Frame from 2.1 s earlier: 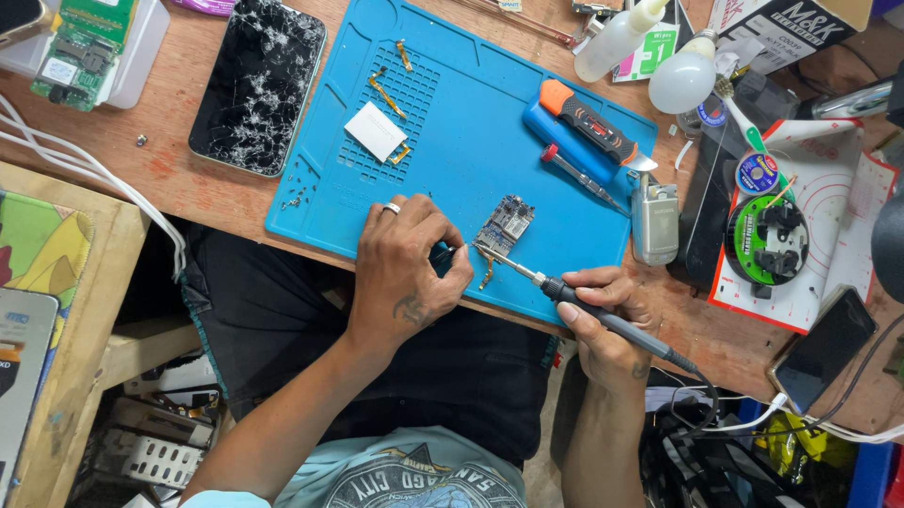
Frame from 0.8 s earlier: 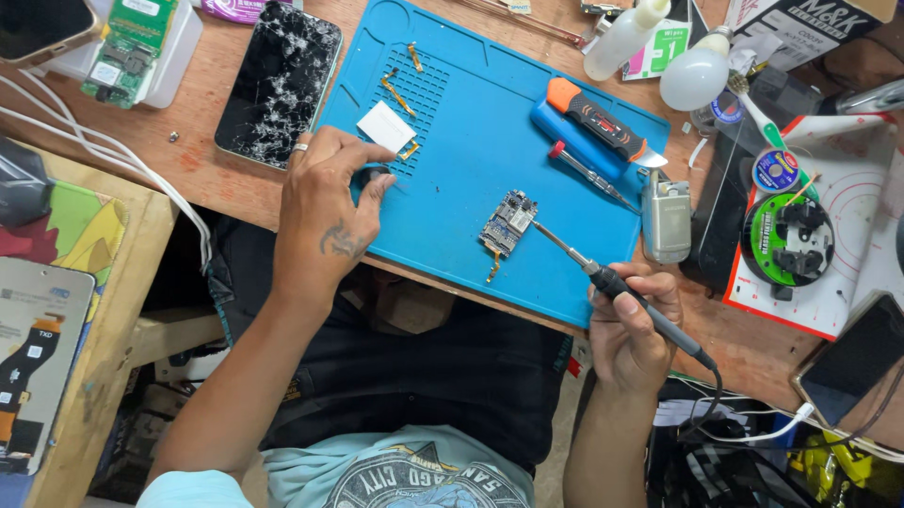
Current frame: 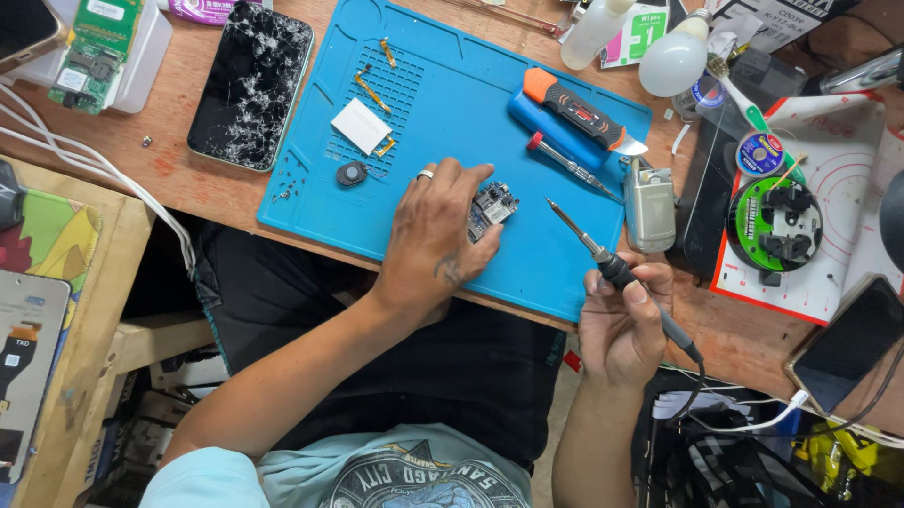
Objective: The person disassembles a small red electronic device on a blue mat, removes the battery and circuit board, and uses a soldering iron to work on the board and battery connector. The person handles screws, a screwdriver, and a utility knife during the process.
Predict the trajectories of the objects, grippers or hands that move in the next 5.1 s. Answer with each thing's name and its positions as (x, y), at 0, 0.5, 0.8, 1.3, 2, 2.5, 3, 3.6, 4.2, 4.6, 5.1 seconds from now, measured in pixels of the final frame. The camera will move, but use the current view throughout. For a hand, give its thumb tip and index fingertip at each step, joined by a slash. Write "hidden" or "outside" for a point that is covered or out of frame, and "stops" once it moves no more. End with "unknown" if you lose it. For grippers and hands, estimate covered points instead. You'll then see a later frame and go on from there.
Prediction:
grey soldering iron: (629, 282) (626, 283) (618, 288) (607, 290) (619, 260) (662, 248) (659, 252) (606, 299) (589, 308) (579, 309) (579, 307)
small phone circuit board with screen: (489, 209) (464, 229) (462, 242) (469, 239) (483, 239) (469, 196) (489, 231) (486, 203) (491, 206) (494, 213) (497, 211)
left hand: (498, 228)/(487, 170) (486, 234)/(460, 196) (478, 203)/(454, 211) (466, 200)/(461, 200) (461, 209)/(457, 206) (488, 258)/(492, 242) (494, 290)/(489, 262) (463, 260)/(451, 246) (461, 263)/(454, 259) stops
right hand: (634, 291)/(642, 277) (631, 292)/(637, 280) (621, 295)/(628, 280) (602, 292)/(615, 278) (614, 265)/(628, 250) (669, 255)/(678, 248) (666, 259)/(676, 250) (600, 308)/(617, 291) (579, 310)/(595, 295) (571, 306)/(584, 296) (571, 305)/(583, 294)

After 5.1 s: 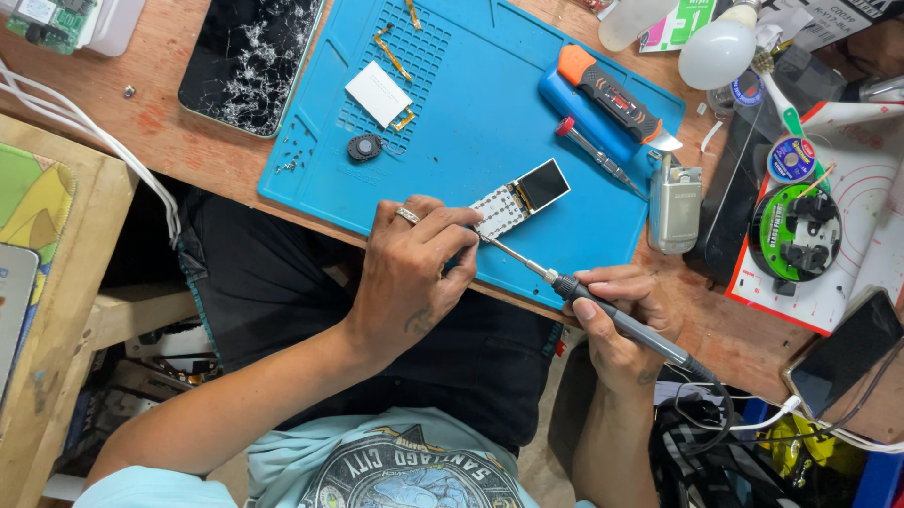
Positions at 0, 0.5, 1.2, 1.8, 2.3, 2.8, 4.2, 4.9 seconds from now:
grey soldering iron: (593, 303) (593, 304) (593, 303) (590, 303) (617, 301) (614, 296) (653, 292) (619, 300)
small phone circuit board with screen: (518, 199) (519, 198) (517, 202) (518, 200) (516, 196) (513, 195) (499, 205) (474, 206)
left hand: (475, 253)/(469, 246) (474, 253)/(470, 245) (472, 255)/(469, 246) (471, 256)/(468, 244) (472, 256)/(467, 248) (367, 184)/(353, 181) (510, 232)/(525, 174) (489, 233)/(486, 175)
right hand: (584, 300)/(598, 290) (582, 301)/(596, 292) (582, 301)/(600, 292) (578, 300)/(595, 290) (609, 297)/(621, 288) (613, 296)/(624, 288) (661, 300)/(671, 296) (616, 300)/(635, 292)

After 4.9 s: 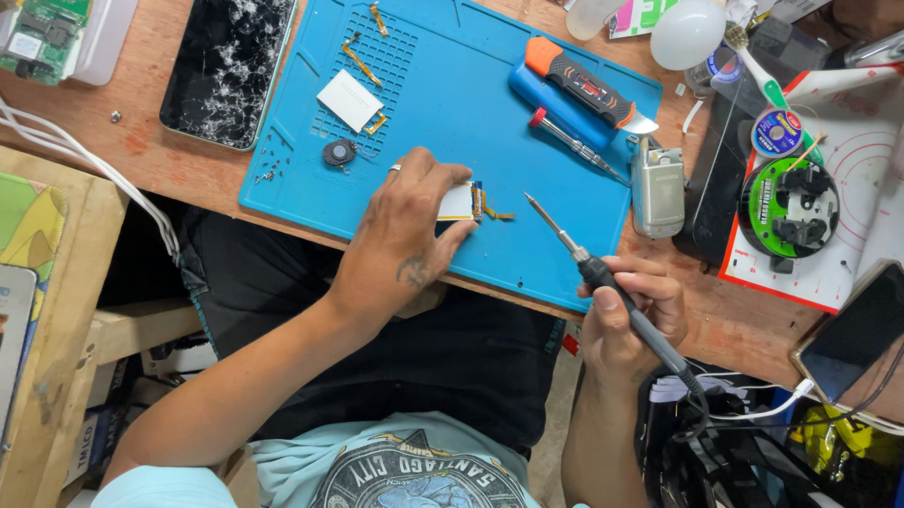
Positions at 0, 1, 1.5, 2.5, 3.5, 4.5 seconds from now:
grey soldering iron: (610, 289) (548, 286) (541, 283) stops
right hand: (606, 289)/(626, 280) (534, 290)/(554, 279) (524, 292)/(545, 279) stops

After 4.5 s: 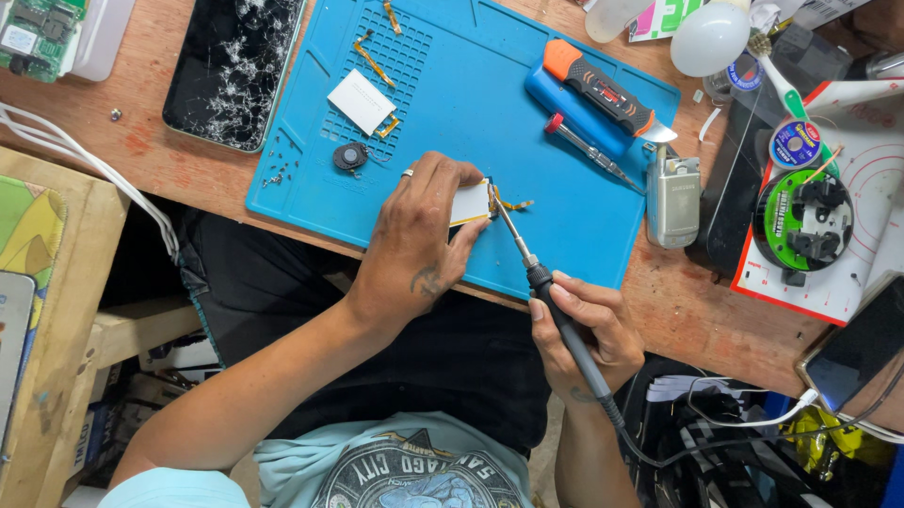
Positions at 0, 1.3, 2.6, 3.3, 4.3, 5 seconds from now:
right hand: (536, 301)/(556, 293) (552, 300)/(572, 288) (522, 300)/(537, 293) (518, 297)/(528, 291) stops

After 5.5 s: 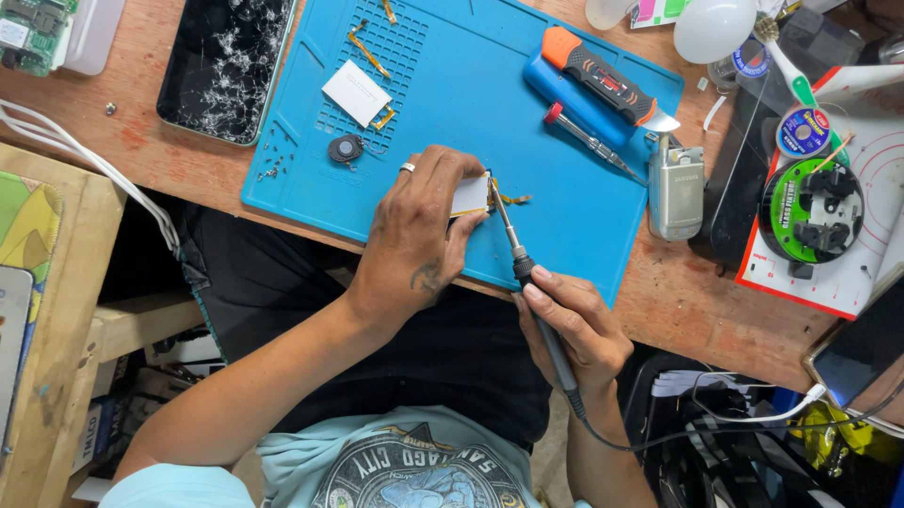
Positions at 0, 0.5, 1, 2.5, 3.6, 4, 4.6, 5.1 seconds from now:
grey soldering iron: (534, 291) (536, 294) (536, 293) (537, 291) (548, 291) (565, 284) (546, 288) (540, 291)
right hand: (519, 293)/(529, 287) (521, 299)/(530, 292) (521, 298)/(533, 292) (523, 295)/(527, 289) (528, 299)/(545, 287) (545, 294)/(567, 275) (530, 292)/(542, 279) (525, 295)/(531, 286)

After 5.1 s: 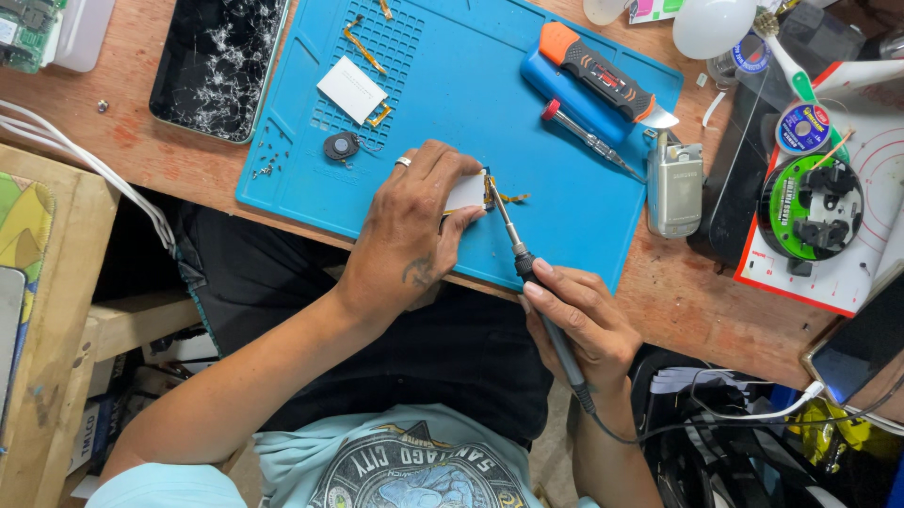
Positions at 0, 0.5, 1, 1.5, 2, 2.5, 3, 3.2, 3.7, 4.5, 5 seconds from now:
grey soldering iron: (537, 289) (534, 292) (535, 295) (539, 301) (539, 300) (538, 297) (538, 297) (537, 298) (541, 303) (545, 306) (539, 301)
right hand: (522, 293)/(528, 284) (523, 294)/(527, 286) (524, 299)/(530, 290) (523, 307)/(531, 298) stops

